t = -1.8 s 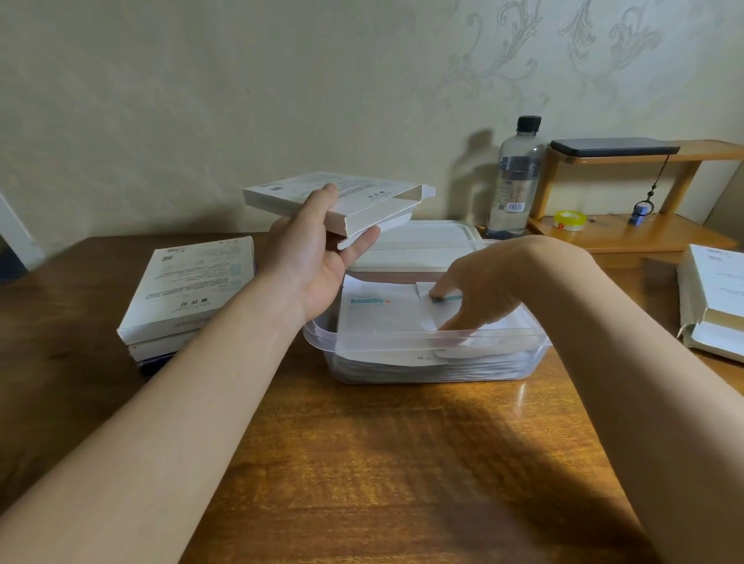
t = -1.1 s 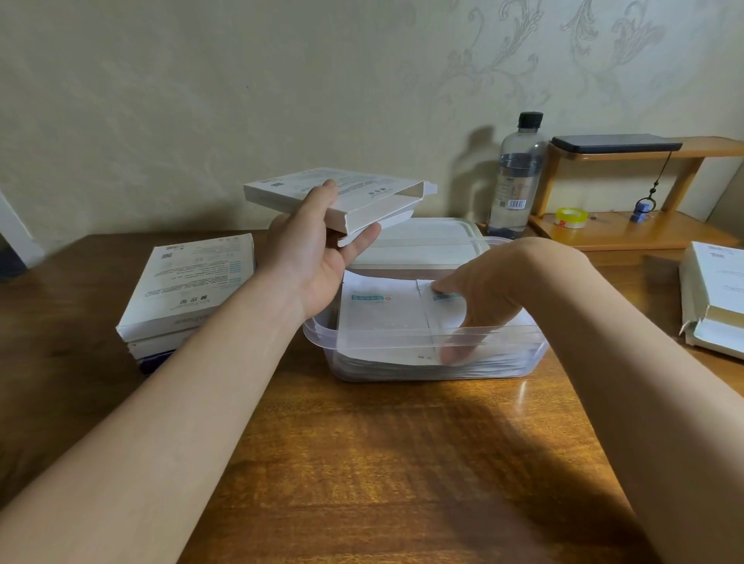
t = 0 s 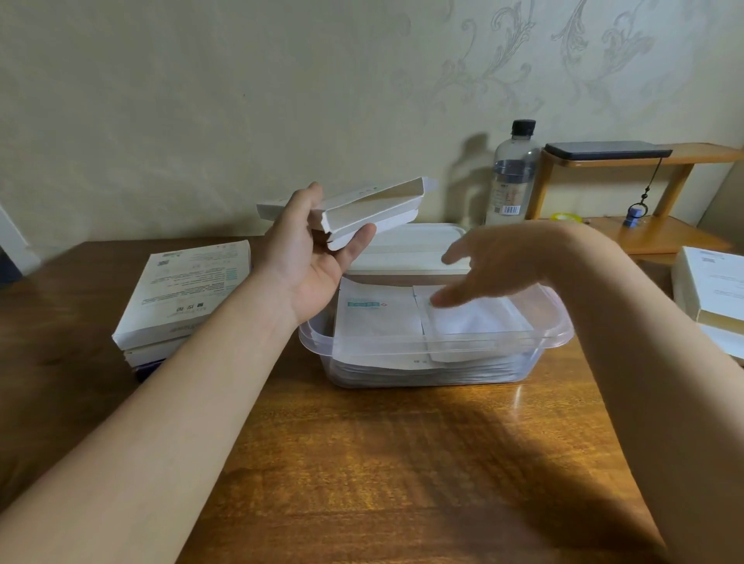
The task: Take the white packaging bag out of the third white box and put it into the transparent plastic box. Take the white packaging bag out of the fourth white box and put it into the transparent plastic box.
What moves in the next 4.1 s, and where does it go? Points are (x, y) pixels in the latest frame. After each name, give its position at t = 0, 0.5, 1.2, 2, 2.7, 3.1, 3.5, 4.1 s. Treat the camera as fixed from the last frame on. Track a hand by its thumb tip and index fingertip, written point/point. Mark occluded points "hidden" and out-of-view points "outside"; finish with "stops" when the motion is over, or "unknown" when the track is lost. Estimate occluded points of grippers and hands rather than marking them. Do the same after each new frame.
white cardboard box: (349, 209) (394, 213) (669, 201) (743, 282) (741, 291) outside outside outside
left hand: (328, 187)/(344, 197) (347, 176)/(377, 192) (674, 175)/(691, 176) (738, 278)/(726, 269) (727, 289)/(696, 273) (728, 286)/(685, 267) (726, 288)/(680, 267) (604, 247)/(606, 222)
right hand: (430, 299)/(440, 256) (478, 155)/(468, 190) outside outside outside outside outside (709, 221)/(691, 216)

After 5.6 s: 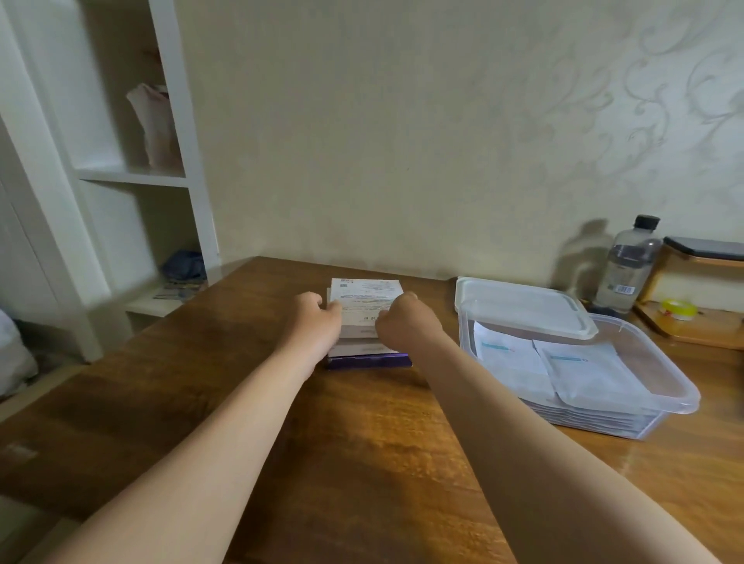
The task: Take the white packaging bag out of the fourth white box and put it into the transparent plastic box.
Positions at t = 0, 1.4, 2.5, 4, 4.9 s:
white cardboard box: (364, 307) (545, 270) (555, 292) (519, 272) (548, 274)
left hand: (330, 302)/(326, 319) (532, 293)/(521, 275) (541, 308)/(529, 290) (506, 279)/(497, 261) (537, 285)/(532, 278)
right hand: (385, 319)/(401, 308) (561, 318)/(539, 292) (557, 316)/(551, 316) (577, 308)/(579, 288) (593, 323)/(586, 302)

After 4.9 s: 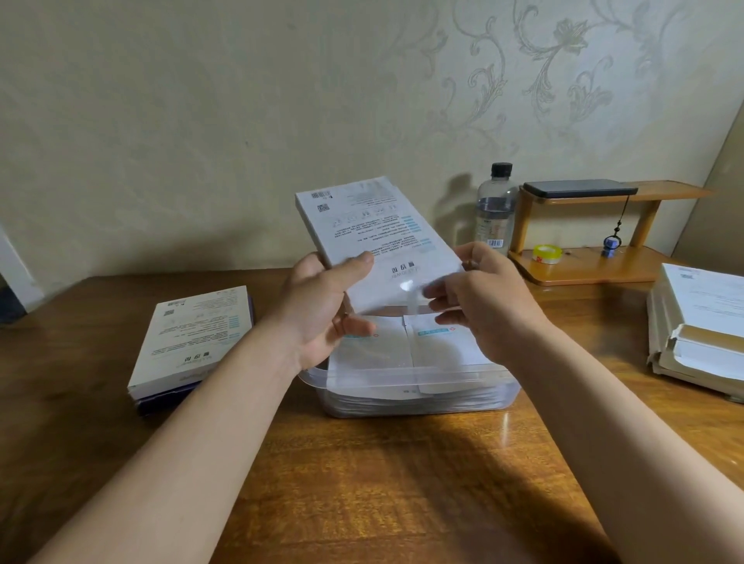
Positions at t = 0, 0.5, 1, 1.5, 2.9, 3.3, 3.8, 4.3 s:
white cardboard box: (374, 241) (369, 250) (381, 264) (390, 275) (367, 270) (371, 276) (355, 278) (337, 243)
white packaging bag: hidden hidden hidden hidden (384, 269) (384, 270) (446, 231) (429, 294)
left hand: (372, 256)/(372, 249) (362, 248)/(370, 251) (351, 247)/(365, 256) (354, 247)/(355, 261) (359, 251)/(374, 260) (356, 250)/(361, 252) (363, 258)/(369, 258) (319, 227)/(317, 244)
right hand: (446, 288)/(437, 265) (426, 275)/(427, 259) (419, 273)/(428, 261) (459, 241)/(455, 245) (409, 282)/(414, 284) (420, 272)/(416, 271) (521, 210)/(522, 215) (474, 238)/(473, 242)

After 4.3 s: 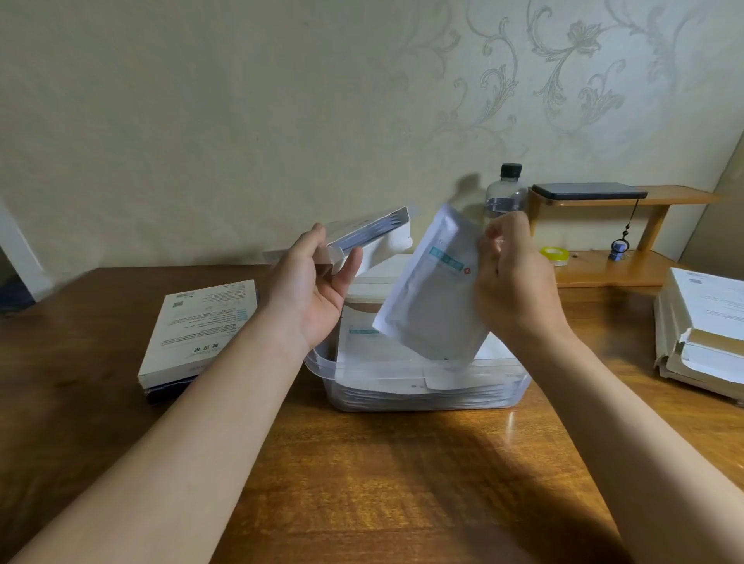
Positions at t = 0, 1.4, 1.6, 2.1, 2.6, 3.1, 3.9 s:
white cardboard box: (349, 238) (349, 242) (349, 244) (351, 244) (354, 245) (361, 243) (359, 253)
white packaging bag: (439, 291) (376, 344) stops
left hand: (331, 222)/(329, 239) (331, 227)/(332, 239) (332, 229)/(334, 241) (332, 228)/(335, 241) (339, 227)/(350, 238) (354, 231)/(359, 232) (348, 234)/(352, 243)
right hand: (486, 236)/(485, 241) (366, 358)/(352, 320) (361, 359)/(349, 312) (374, 338)/(369, 302) (406, 245)/(395, 219) (397, 258)/(384, 252) (410, 225)/(424, 228)

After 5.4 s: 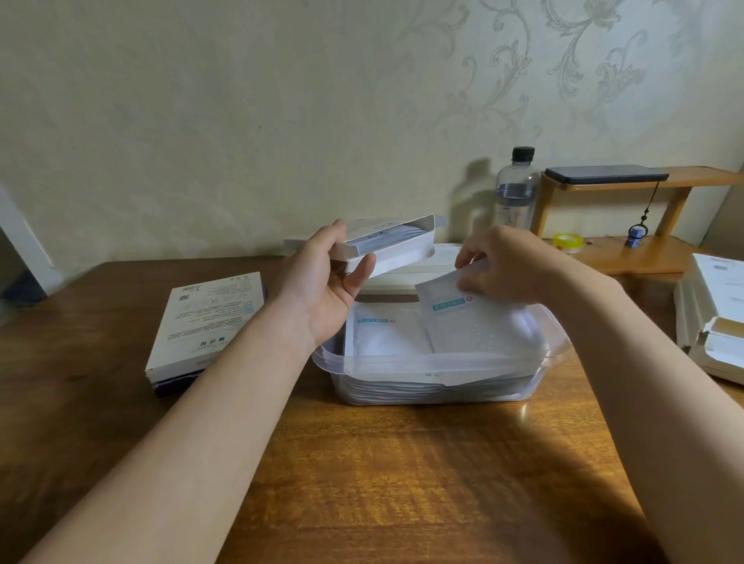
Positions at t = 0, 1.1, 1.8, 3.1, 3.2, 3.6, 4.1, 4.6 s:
white cardboard box: (372, 242) (373, 239) (376, 238) (363, 244) (363, 244) (371, 247) (351, 239) (342, 232)
white packaging bag: (480, 316) (467, 335) stops
white packaging bag: hidden hidden hidden (388, 243) (389, 242) (400, 208) (450, 236) (435, 313)
left hand: (351, 221)/(352, 235) (351, 222)/(351, 234) (352, 222)/(355, 235) (352, 223)/(348, 236) (352, 223)/(349, 235) (343, 224)/(343, 231) (342, 222)/(340, 237) (335, 221)/(336, 229)
right hand: (460, 280)/(457, 268) (447, 361)/(437, 301) (442, 351)/(439, 290) (408, 253)/(404, 248) (409, 245)/(406, 245) (430, 183)/(439, 186) (493, 177)/(498, 180) (437, 261)/(439, 263)

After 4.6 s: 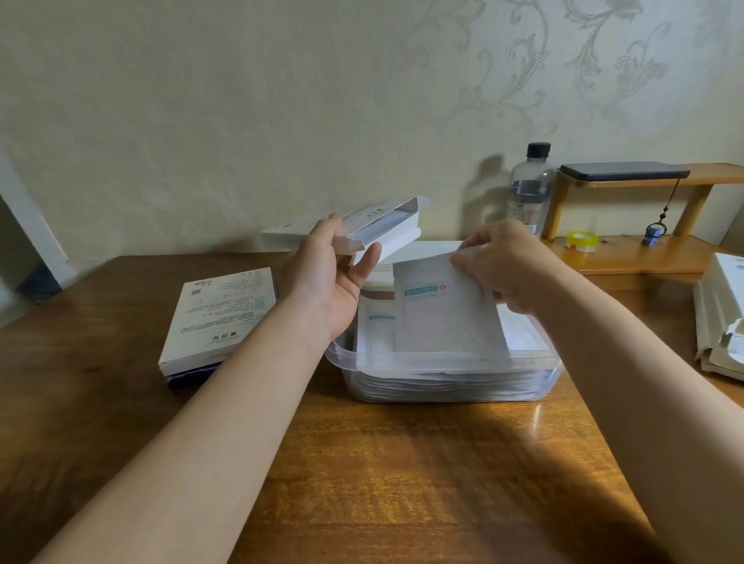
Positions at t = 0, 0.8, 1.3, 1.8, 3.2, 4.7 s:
white cardboard box: (355, 228) (360, 228) (359, 229) (363, 228) (365, 227) (381, 233)
white packaging bag: (448, 310) (401, 332) (396, 333) (403, 334) stops
left hand: (348, 216)/(349, 225) (353, 218)/(354, 224) (353, 215)/(353, 227) (355, 215)/(356, 222) (357, 214)/(360, 220) (370, 215)/(376, 228)
right hand: (451, 258)/(453, 260) (398, 324)/(396, 284) (378, 352)/(366, 309) (426, 330)/(442, 309) (489, 348)/(460, 310) (427, 259)/(403, 233)

